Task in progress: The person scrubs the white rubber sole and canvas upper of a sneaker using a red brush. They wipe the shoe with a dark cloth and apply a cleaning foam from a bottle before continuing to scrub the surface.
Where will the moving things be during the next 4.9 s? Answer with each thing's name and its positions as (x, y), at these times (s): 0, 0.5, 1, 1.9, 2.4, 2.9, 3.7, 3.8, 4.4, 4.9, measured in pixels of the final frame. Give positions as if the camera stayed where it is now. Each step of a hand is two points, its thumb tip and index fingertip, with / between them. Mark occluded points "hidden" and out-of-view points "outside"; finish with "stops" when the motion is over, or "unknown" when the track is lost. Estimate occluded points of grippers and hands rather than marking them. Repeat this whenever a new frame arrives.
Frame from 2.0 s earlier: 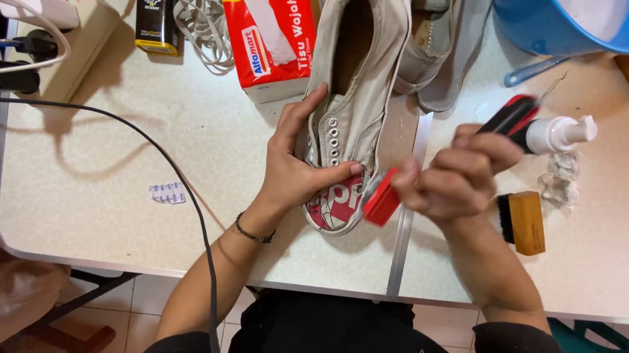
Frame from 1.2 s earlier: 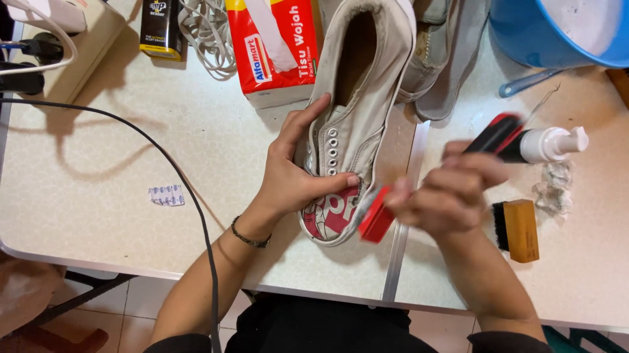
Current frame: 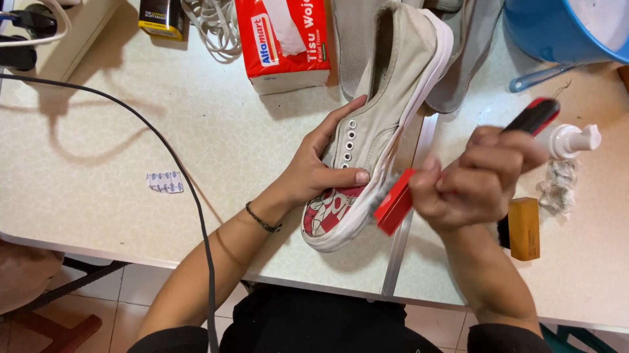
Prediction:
beige sneaker with red patterned toe: (377, 127) (377, 125) (378, 128) (375, 129) (371, 125) (374, 118) (371, 114) (374, 118) (374, 120) (378, 127)
red brush with black handle: (464, 165) (467, 164) (439, 209) (456, 183) (443, 203) (431, 198) (444, 176) (418, 205) (434, 193) (433, 209)
left hand: (366, 176)/(364, 100) (369, 173)/(364, 98) (368, 174)/(362, 98) (365, 173)/(361, 100) (363, 170)/(356, 96) (364, 169)/(354, 93) (367, 166)/(350, 88) (372, 174)/(351, 87) (366, 172)/(352, 92) (362, 176)/(362, 99)
right hand: (437, 158)/(448, 182) (439, 159)/(450, 182) (400, 205)/(409, 235) (425, 174)/(440, 205) (400, 202)/(410, 231) (396, 199)/(406, 229) (411, 174)/(417, 198) (382, 203)/(386, 232) (404, 191)/(427, 220) (402, 204)/(416, 240)

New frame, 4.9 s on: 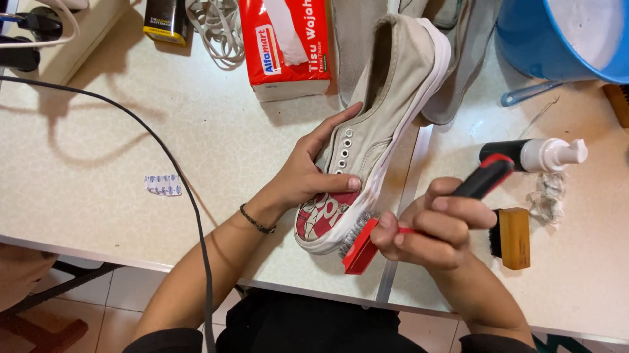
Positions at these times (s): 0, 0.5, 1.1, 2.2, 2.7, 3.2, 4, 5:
beige sneaker with red patterned toe: (375, 135) (375, 131) (378, 136) (377, 137) (371, 132) (374, 138) (376, 140) (382, 147)
red brush with black handle: (429, 216) (442, 195) (429, 211) (439, 184) (439, 172) (447, 165) (417, 205) (426, 187)
left hand: (359, 182)/(360, 107) (357, 178)/(358, 104) (361, 182)/(361, 108) (358, 184)/(359, 103) (358, 177)/(353, 98) (360, 189)/(357, 105) (360, 190)/(358, 109) (361, 197)/(370, 119)
right hand: (398, 210)/(411, 245) (413, 191)/(423, 218) (395, 208)/(408, 236) (410, 177)/(423, 205) (414, 152)/(430, 177) (424, 141)/(439, 168) (388, 201)/(402, 228) (401, 185)/(416, 209)

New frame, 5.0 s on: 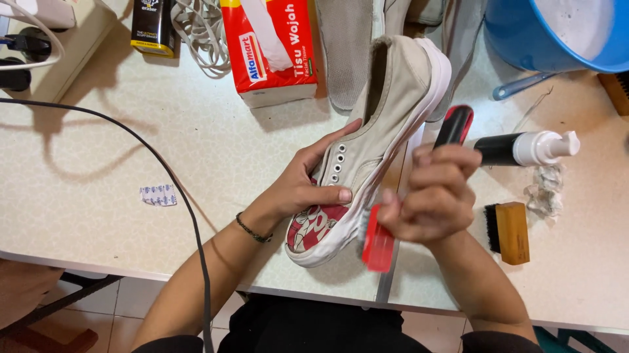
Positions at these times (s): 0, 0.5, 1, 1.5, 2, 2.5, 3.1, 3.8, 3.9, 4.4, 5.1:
beige sneaker with red patterned toe: (371, 150) (367, 144) (369, 148) (366, 141) (361, 134) (357, 134) (362, 137) (355, 134) (357, 136) (354, 136) (360, 140)
red brush with black handle: (417, 188) (424, 187) (438, 166) (424, 206) (454, 189) (436, 198) (454, 176) (417, 216) (445, 176) (429, 205) (443, 175)
left hand: (351, 201)/(358, 123) (352, 190)/(353, 113) (356, 191)/(358, 117) (355, 183)/(351, 107) (356, 171)/(342, 104) (352, 169)/(341, 107) (353, 172)/(349, 109) (348, 168)/(339, 104) (350, 169)/(344, 106) (350, 169)/(339, 106) (352, 173)/(347, 109)
right hand: (391, 187)/(407, 211) (395, 181)/(408, 208) (410, 149)/(427, 177) (391, 203)/(404, 234) (425, 175)/(428, 205) (405, 193)/(411, 213) (426, 167)/(437, 199) (380, 215)/(395, 242) (415, 174)/(427, 195) (391, 203)/(403, 230) (410, 171)/(427, 195)

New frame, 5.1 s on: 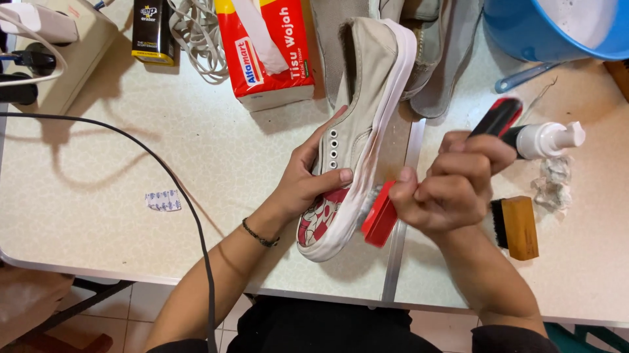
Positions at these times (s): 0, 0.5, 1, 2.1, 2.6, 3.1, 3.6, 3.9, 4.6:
red brush with black handle: (442, 173) (434, 186) (428, 212) (418, 222) (430, 193) (441, 171) (423, 198) (429, 186) (428, 199)
right hand: (409, 169)/(426, 193) (403, 185)/(413, 206) (394, 210)/(402, 238) (383, 220)/(396, 247) (400, 193)/(417, 216) (413, 165)/(429, 191) (394, 200)/(412, 222) (398, 188)/(418, 209) (399, 195)/(412, 217)

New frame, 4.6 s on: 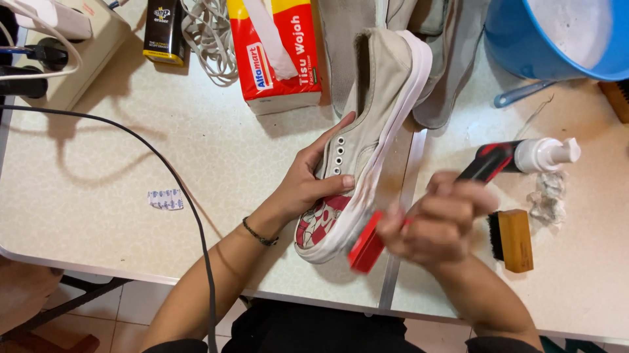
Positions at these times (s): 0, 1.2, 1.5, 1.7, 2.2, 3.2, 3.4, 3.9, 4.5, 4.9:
beige sneaker with red patterned toe: (367, 145) (361, 139) (361, 138) (356, 133) (370, 147) (360, 141) (367, 150) (363, 139) stops
red brush with black handle: (430, 208) (410, 224) (412, 218) (425, 193) (451, 176) (413, 225) (422, 225) (441, 196) (440, 199) (417, 219)
left hand: (353, 181)/(352, 116) (358, 175)/(340, 103) (356, 181)/(338, 109) (353, 171)/(332, 104) (360, 185)/(355, 119) (349, 173)/(347, 113) (353, 180)/(354, 118) (353, 173)/(350, 111) stops
right hand: (401, 202)/(415, 225) (378, 222)/(385, 250) (381, 213)/(384, 240) (393, 189)/(402, 209) (427, 164)/(442, 190) (383, 222)/(398, 252) (403, 210)/(415, 233) (410, 194)/(423, 220) (412, 187)/(424, 219) (389, 216)/(397, 241)

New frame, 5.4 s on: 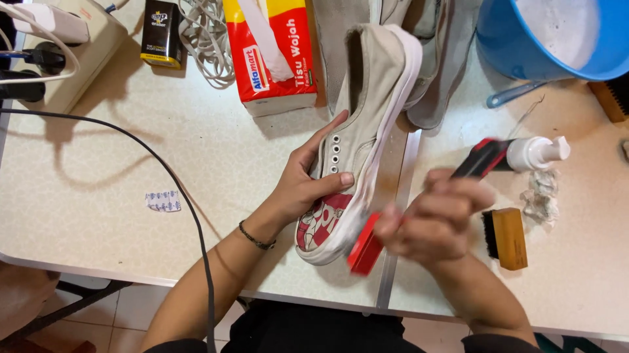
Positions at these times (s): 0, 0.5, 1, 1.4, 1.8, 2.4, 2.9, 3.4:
beige sneaker with red patterned toe: (362, 144) (365, 155) (364, 152) (371, 157) (360, 143) stops
red brush with black handle: (427, 208) (438, 187) (427, 199) (430, 211) (403, 224) (409, 211) (417, 215) (480, 183)
left hand: (351, 177)/(345, 115) (354, 191)/(353, 122) (353, 185)/(353, 119) (357, 195)/(357, 123) (351, 175)/(345, 111) (351, 178)/(346, 115) (351, 172)/(342, 107) (343, 181)/(343, 110)
right hand: (396, 203)/(408, 225) (413, 182)/(425, 207) (400, 197)/(416, 220) (404, 201)/(419, 231) (375, 220)/(387, 249) (385, 211)/(402, 232) (391, 215)/(404, 238) (468, 156)/(488, 181)

